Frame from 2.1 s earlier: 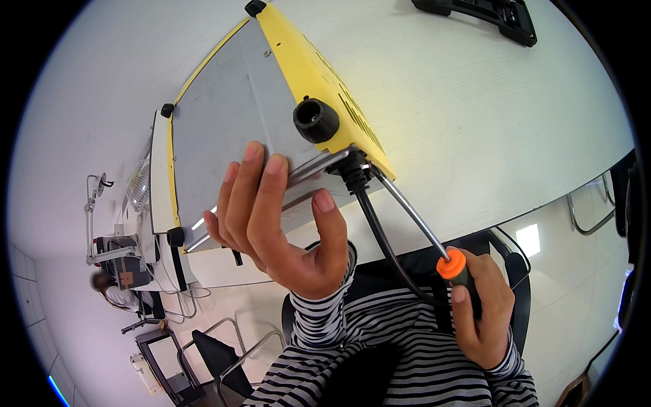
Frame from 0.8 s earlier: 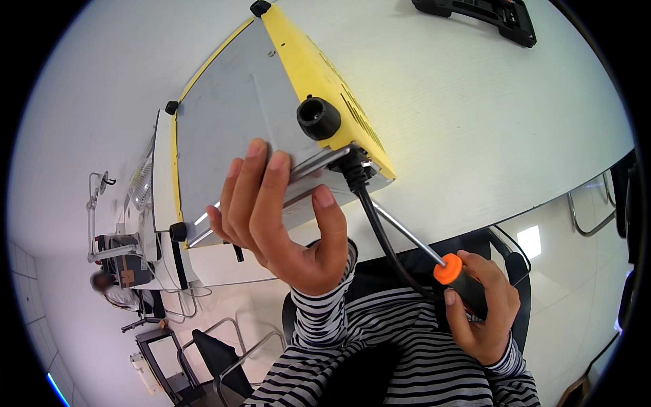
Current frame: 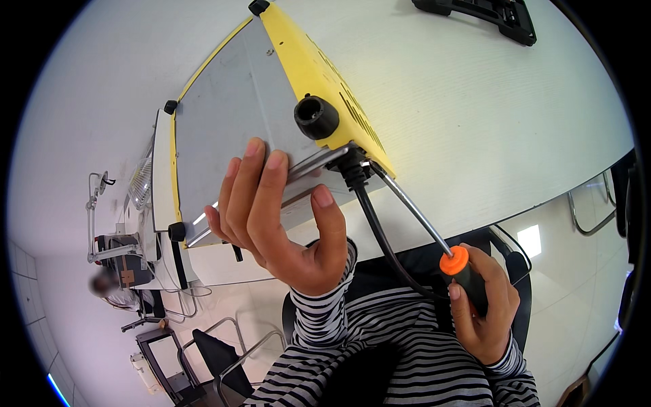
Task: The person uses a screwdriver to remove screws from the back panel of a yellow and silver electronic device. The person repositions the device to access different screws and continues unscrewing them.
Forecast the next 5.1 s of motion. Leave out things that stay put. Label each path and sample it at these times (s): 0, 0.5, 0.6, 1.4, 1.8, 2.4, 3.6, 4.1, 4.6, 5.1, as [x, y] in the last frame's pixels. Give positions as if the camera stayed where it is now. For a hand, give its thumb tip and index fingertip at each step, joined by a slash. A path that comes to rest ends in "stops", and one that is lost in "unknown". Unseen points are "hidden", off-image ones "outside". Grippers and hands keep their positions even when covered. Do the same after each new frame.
orange and black screwdriver: [448, 251] [444, 253] [442, 253] [446, 254] [447, 255] [455, 252] [460, 243] [448, 252] [460, 245] [456, 247]
right hand: [454, 282]/[471, 246] [450, 285]/[465, 248] [450, 286]/[464, 250] [460, 293]/[473, 255] [461, 295]/[472, 255] [466, 281]/[484, 250] [476, 277]/[491, 246] [467, 279]/[483, 255] [469, 276]/[490, 249] [466, 275]/[487, 249]

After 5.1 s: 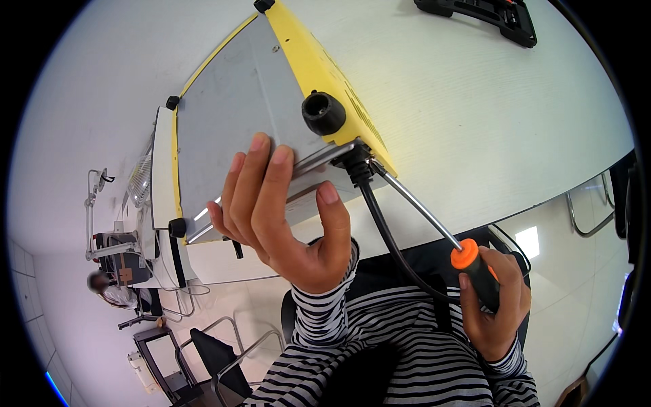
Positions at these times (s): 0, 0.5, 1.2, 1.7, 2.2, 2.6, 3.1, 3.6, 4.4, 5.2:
orange and black screwdriver: [457, 245] [459, 245] [453, 247] [458, 255] [455, 260] [454, 258] [450, 262] [449, 266] [447, 261] [443, 260]
left hand: [316, 182]/[277, 149] [316, 182]/[277, 149] [316, 182]/[278, 149] [317, 182]/[278, 149] [317, 184]/[277, 151] [357, 284]/[314, 252] [452, 321]/[467, 282] [457, 306]/[476, 294] [450, 306]/[474, 289] [453, 295]/[470, 289]
right hand: [466, 274]/[487, 248] [466, 275]/[486, 249] [460, 281]/[478, 248] [473, 312]/[495, 281] [466, 297]/[465, 302] [463, 293]/[467, 295] [459, 304]/[459, 303] [468, 345]/[501, 295] [451, 333]/[482, 305] [447, 347]/[482, 284]

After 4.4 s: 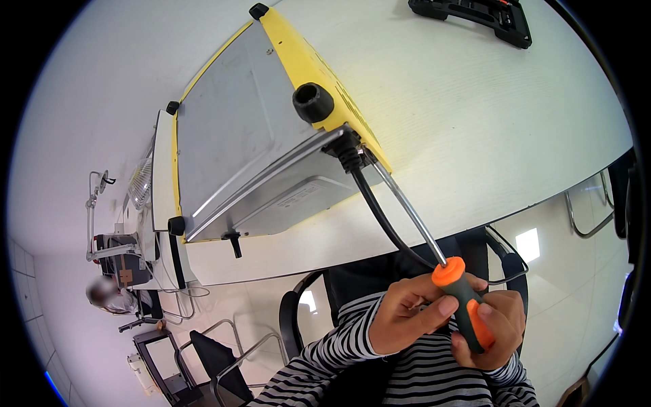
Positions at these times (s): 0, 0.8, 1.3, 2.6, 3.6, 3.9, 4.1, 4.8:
orange and black screwdriver: [441, 260] [437, 260] [440, 250] [439, 241] [452, 231] [449, 233] [449, 234] [453, 219]
left hand: [444, 305]/[469, 289] [447, 294]/[465, 288] [445, 294]/[469, 277] [444, 282]/[469, 268] [458, 288]/[475, 249] [459, 282]/[474, 248] [457, 278]/[472, 248] [452, 280]/[464, 240]
right hand: [446, 333]/[477, 304] [442, 347]/[477, 283] [441, 321]/[473, 288] [445, 317]/[480, 278] [468, 289]/[483, 283] [492, 312]/[487, 260] [472, 317]/[492, 270] [464, 280]/[477, 272]

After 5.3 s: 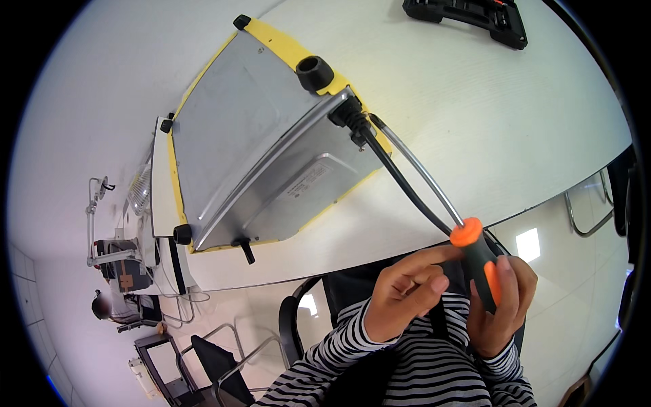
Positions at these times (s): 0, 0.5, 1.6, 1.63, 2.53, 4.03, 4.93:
orange and black screwdriver: [459, 222] [465, 259] [433, 286] [431, 288] [376, 293] [350, 305] [345, 302]
yellow and silver appliance: [262, 132] [262, 132] [244, 155] [243, 152] [258, 145] stops
black power cord: [419, 206] [421, 208] [329, 270] [326, 269] [328, 273] [320, 273] [324, 270]
left hand: [439, 281]/[452, 243] [423, 251]/[438, 221] [337, 300]/[333, 299] [337, 301]/[332, 299] [330, 313]/[341, 303] [335, 327]/[329, 310] [316, 317]/[335, 308]
right hand: [477, 279]/[498, 259] [473, 331]/[469, 284] [432, 324]/[417, 305] [431, 324]/[414, 306] [376, 332]/[374, 315] [364, 343]/[335, 331] [352, 361]/[332, 331]

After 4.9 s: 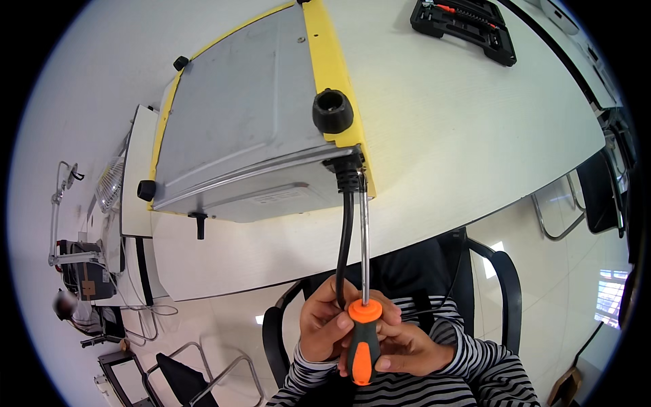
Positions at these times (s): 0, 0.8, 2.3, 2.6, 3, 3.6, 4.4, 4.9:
orange and black screwdriver: [365, 297] [374, 288] [379, 283] [385, 278] [384, 278] [410, 255] [407, 263] [397, 264]
black power cord: [342, 260] [346, 259] [352, 254] [354, 252] [352, 252] [357, 243] [349, 246] [350, 248]
left hand: [343, 314]/[357, 304] [361, 316]/[355, 304] [371, 315]/[356, 305] [385, 321]/[352, 303] [373, 308]/[353, 299] [355, 297]/[359, 306] [349, 303]/[360, 318] [354, 309]/[367, 321]
right hand: [376, 364]/[345, 335] [382, 363]/[361, 313] [381, 360]/[380, 304] [376, 356]/[386, 311] [398, 346]/[366, 319] [426, 307]/[414, 283] [424, 303]/[402, 312] [400, 299]/[390, 291]

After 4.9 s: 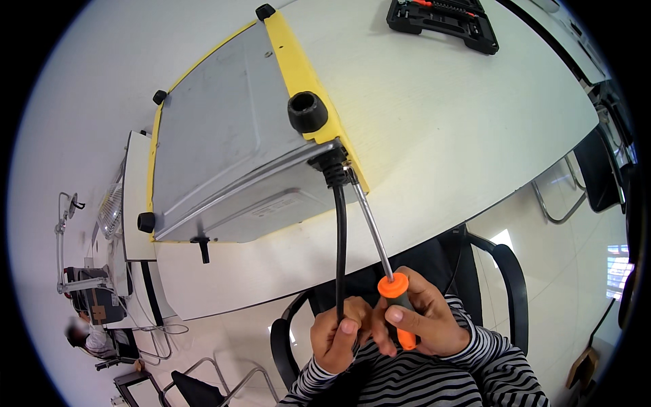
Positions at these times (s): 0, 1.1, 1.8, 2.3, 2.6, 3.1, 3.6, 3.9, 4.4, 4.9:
right hand: [393, 307]/[384, 299] [407, 281]/[386, 275] [401, 285]/[381, 270] [410, 295]/[389, 300] [408, 290]/[387, 294] [405, 297]/[387, 294] [408, 277]/[374, 295] [405, 284]/[371, 295] [395, 290]/[381, 284] [389, 286]/[377, 279]

